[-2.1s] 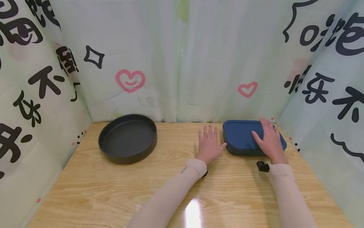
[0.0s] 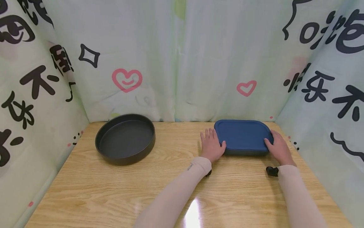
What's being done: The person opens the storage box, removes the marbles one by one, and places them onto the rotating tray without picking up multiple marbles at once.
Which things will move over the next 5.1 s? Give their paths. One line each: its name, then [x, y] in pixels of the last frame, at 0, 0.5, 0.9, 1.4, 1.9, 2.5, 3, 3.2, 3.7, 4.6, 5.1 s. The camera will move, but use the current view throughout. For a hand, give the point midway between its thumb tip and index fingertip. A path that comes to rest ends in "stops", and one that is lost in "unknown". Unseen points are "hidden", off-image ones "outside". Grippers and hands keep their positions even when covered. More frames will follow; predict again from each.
blue storage box: [245, 153] [244, 153] [234, 155] [220, 158] [209, 161] [203, 162] [188, 162] stops
blue box lid: [244, 135] [242, 136] [234, 137] [219, 140] [208, 142] [203, 143] stops
left hand: [223, 134] [221, 133] [212, 135] [198, 139] [187, 142] [181, 142] [182, 144] [182, 147] [184, 151] unknown
right hand: [271, 133] [272, 135] [264, 136] [251, 139] [239, 141] [231, 141] [224, 142] [212, 144] [191, 156] stops

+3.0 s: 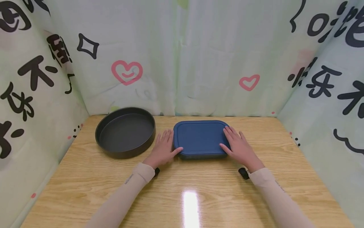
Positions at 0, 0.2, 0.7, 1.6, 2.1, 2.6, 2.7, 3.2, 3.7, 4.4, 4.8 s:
blue box lid: [202, 137] [202, 137] [205, 136] [205, 136] [205, 136] [205, 137] [205, 137] [205, 136] [205, 135] [205, 129] [204, 120]
right hand: [225, 137] [213, 138] [192, 150] [191, 151] [191, 150] [198, 152] [201, 152] [205, 150] [206, 146] [208, 135] [213, 120]

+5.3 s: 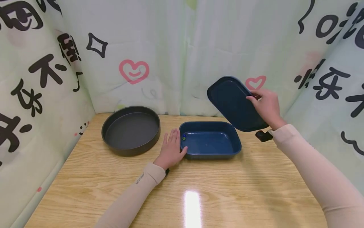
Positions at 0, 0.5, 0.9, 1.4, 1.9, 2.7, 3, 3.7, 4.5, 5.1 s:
blue box lid: [237, 104] [264, 124] [271, 139] [275, 146] stops
right hand: [251, 96] [280, 112] [289, 129] [295, 141] unknown

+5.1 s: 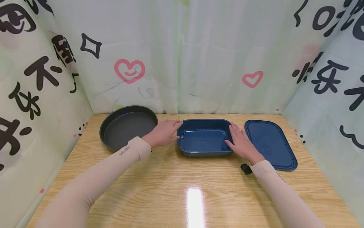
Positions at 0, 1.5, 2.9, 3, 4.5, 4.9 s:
clear glass marble: [184, 132] hidden hidden hidden [166, 112] [153, 119]
left hand: [186, 130] [196, 128] [194, 127] [194, 126] [172, 113] [160, 120]

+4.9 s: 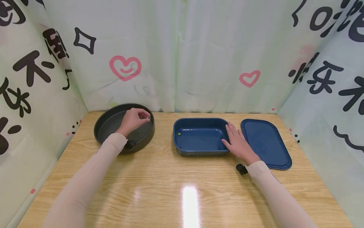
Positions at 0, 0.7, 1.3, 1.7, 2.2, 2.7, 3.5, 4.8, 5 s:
clear glass marble: [149, 118] [139, 133] [138, 128] [140, 118] [142, 125] stops
left hand: [156, 118] [145, 132] [145, 127] [147, 118] [148, 123] [146, 120] [173, 122] [188, 131] [186, 131]

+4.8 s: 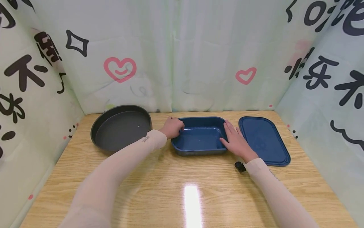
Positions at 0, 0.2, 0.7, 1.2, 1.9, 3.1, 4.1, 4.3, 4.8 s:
yellow-green glass marble: hidden hidden hidden hidden [183, 131] [156, 105] [128, 112] [129, 115] [131, 123]
left hand: [186, 131] [184, 131] [186, 130] [186, 129] [189, 131] [162, 105] [135, 112] [136, 116] [137, 121]

